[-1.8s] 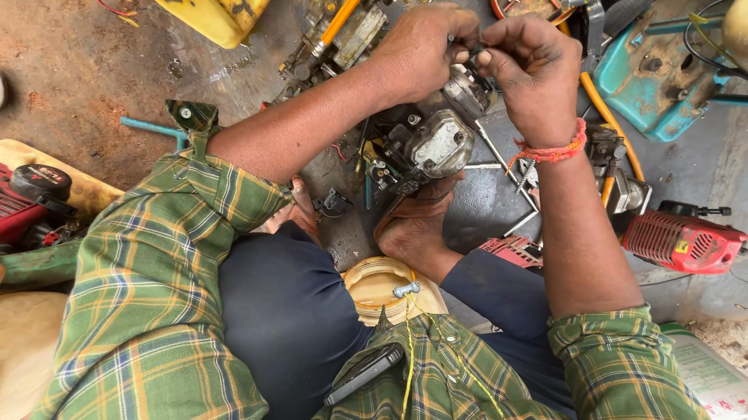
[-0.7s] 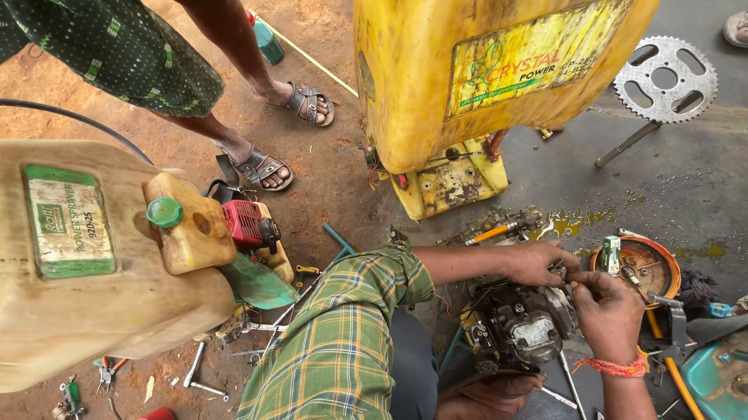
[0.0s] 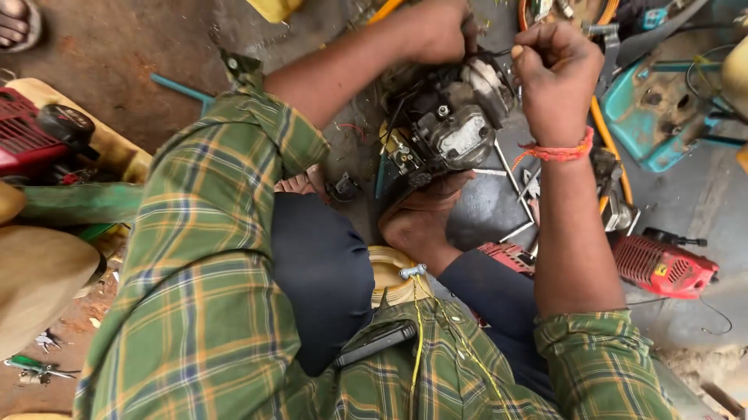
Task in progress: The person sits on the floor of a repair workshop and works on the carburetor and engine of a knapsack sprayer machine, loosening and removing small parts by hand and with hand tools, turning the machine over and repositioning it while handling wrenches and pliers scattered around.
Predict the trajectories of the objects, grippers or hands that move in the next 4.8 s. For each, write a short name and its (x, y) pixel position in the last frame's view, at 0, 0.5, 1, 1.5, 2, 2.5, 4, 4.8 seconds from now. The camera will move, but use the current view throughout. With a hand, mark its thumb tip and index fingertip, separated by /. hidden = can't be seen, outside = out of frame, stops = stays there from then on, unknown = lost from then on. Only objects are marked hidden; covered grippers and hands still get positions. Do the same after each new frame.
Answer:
small grey and black sprayer engine: (448, 117) (444, 108) (431, 102) (432, 108) stops
black rubber spark plug cap: hidden hidden hidden (401, 10) (455, 31) (470, 41) (471, 36) (472, 35)
short piece of thin black wire: hidden hidden hidden hidden hidden (518, 46) (483, 45) (483, 48)
left hand: (456, 52)/(468, 48) (462, 52)/(468, 43) (451, 51)/(443, 47) outside (470, 48)/(482, 27) (479, 53)/(476, 42) stops
right hand: (519, 46)/(520, 43) (502, 51)/(500, 46) (461, 86)/(458, 75) (544, 45)/(547, 34) (514, 56)/(521, 55) (526, 52)/(535, 43) (485, 52)/(509, 37) (487, 55)/(509, 41)

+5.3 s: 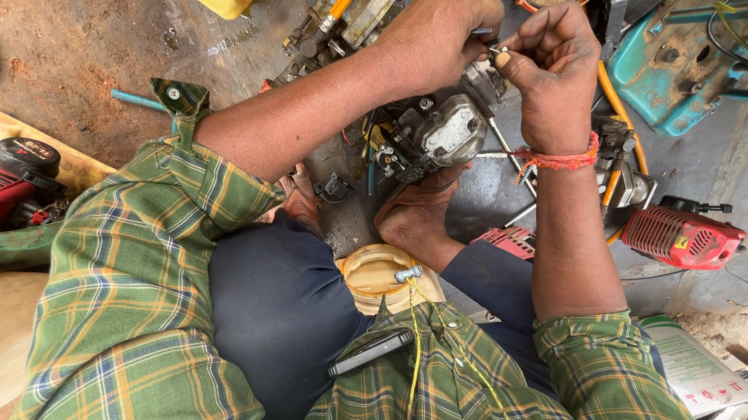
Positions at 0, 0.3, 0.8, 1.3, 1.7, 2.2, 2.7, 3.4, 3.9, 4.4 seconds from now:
black rubber spark plug cap: (482, 34) (482, 35) (480, 32) (479, 38) (481, 41) (484, 54) (480, 46) (478, 30) (474, 30) hidden
short piece of thin black wire: (497, 49) (494, 50) (494, 48) (496, 50) (495, 51) (500, 56) (495, 49) (492, 36) (492, 31) hidden
left hand: (486, 51)/(486, 35) (489, 51)/(485, 36) (486, 48)/(481, 36) (484, 57)/(483, 39) (486, 55)/(485, 40) (481, 65)/(494, 34) (478, 51)/(486, 31) (478, 38)/(475, 26) (479, 40)/(476, 24) (464, 33)/outside
right hand: (499, 59)/(526, 43) (497, 59)/(525, 44) (496, 58)/(523, 45) (503, 53)/(528, 36) (506, 59)/(522, 34) (507, 55)/(509, 48) (504, 53)/(507, 45) (490, 47)/(496, 42) (497, 38)/(494, 33) (530, 45)/(543, 17)

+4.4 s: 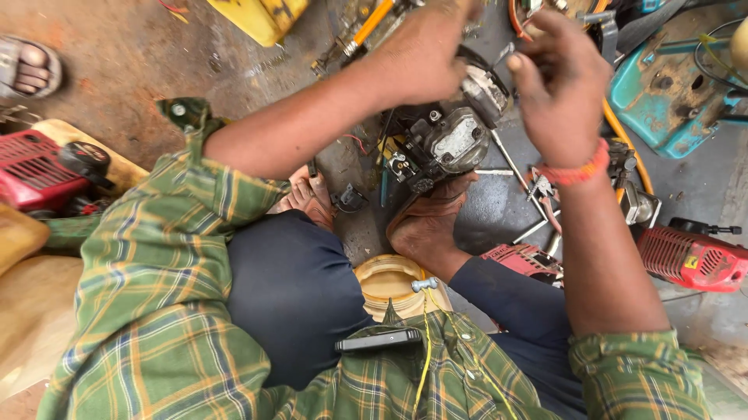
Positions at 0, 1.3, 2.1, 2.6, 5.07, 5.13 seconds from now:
black rubber spark plug cap: hidden (480, 368) (433, 357) (424, 284) (467, 65) (467, 63)
short piece of thin black wire: hidden hidden hidden (504, 202) (487, 213) (487, 213)
left hand: (460, 56)/(474, 16) (487, 394)/(468, 359) (446, 370)/(447, 347) (442, 305)/(441, 276) (487, 77)/(485, 68) (486, 77)/(484, 66)
right hand: (517, 61)/(525, 36) (507, 298)/(500, 285) (591, 273)/(582, 260) (510, 203)/(508, 185) unknown

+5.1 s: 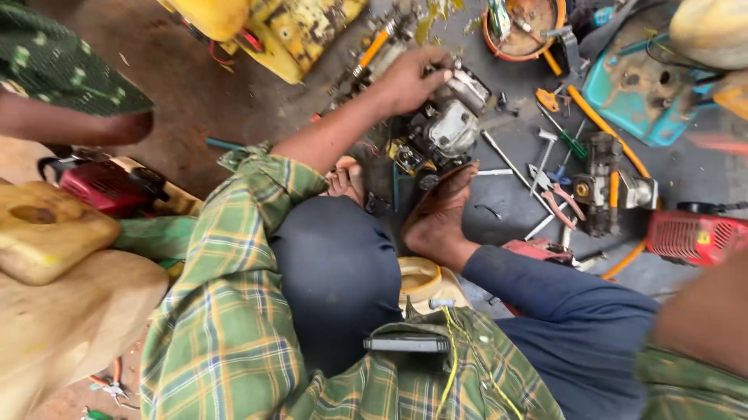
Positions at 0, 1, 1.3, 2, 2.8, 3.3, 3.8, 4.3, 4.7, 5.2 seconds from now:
black rubber spark plug cap: (432, 71) (462, 52) (459, 60) (470, 60) (452, 73) (458, 68) (443, 77) (443, 85) (442, 82) (439, 79)
left hand: (450, 79)/(448, 73) (448, 65)/(442, 62) (445, 67)/(439, 66) (441, 76)/(443, 60) (429, 94)/(437, 77) (437, 75)/(446, 74) (433, 75)/(435, 83) (428, 80)/(431, 85) (436, 81)/(439, 85) (430, 80)/(436, 76)
right hand: (616, 39)/(630, 0) (462, 57)/(459, 48) (458, 61)/(455, 55) (468, 66)/(468, 49) (455, 75)/(450, 61) (457, 74)/(459, 56) (454, 83)/(445, 65) (450, 85)/(444, 72) (450, 81)/(445, 68) (450, 81)/(443, 66)

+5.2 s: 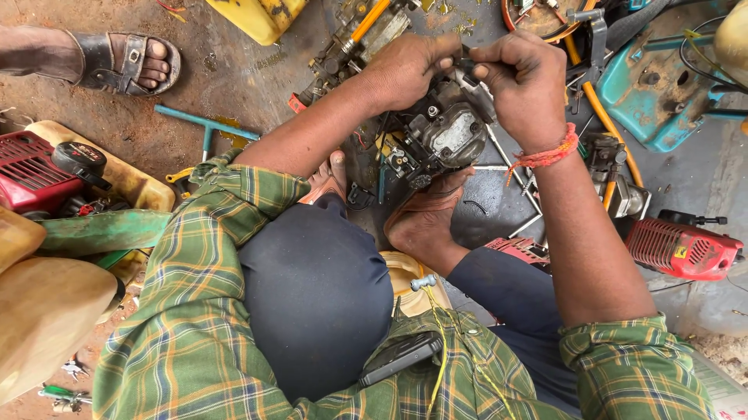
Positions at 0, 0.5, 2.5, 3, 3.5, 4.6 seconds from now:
small grey and black sprayer engine: (438, 123) (429, 119) (488, 129) (488, 129) (495, 134) (505, 130)
left hand: (450, 60)/(457, 56) (437, 63)/(446, 59) (542, 60)/(522, 18) (472, 75)/(464, 61) (459, 112)/(478, 99) (471, 101)/(480, 97)
right hand: (479, 70)/(476, 52) (451, 90)/(451, 75) (537, 182)/(545, 166) (520, 195)/(527, 178) (507, 200)/(511, 181) (499, 204)/(503, 188)

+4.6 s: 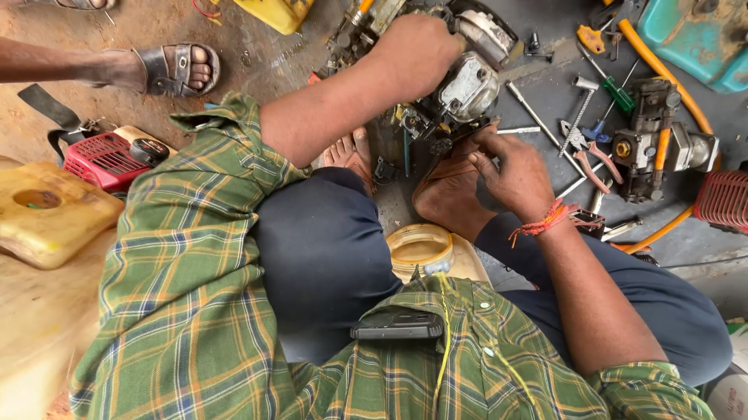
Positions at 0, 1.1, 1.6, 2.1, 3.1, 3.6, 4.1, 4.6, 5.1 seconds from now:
small grey and black sprayer engine: (456, 77) (452, 68) (452, 90) (452, 90) (428, 80) (431, 81) (429, 80) (405, 96) (407, 90)
left hand: (433, 61)/(442, 55) (439, 54)/(426, 29) (433, 64)/(416, 15) unknown
right hand: (473, 158)/(478, 142) (470, 129)/(487, 99) (498, 148)/(548, 103) (603, 214)/(712, 202) (459, 238)/(461, 207) (457, 237)/(460, 208) (449, 223)/(450, 201) (375, 80)/(363, 81) (379, 75)/(371, 76)

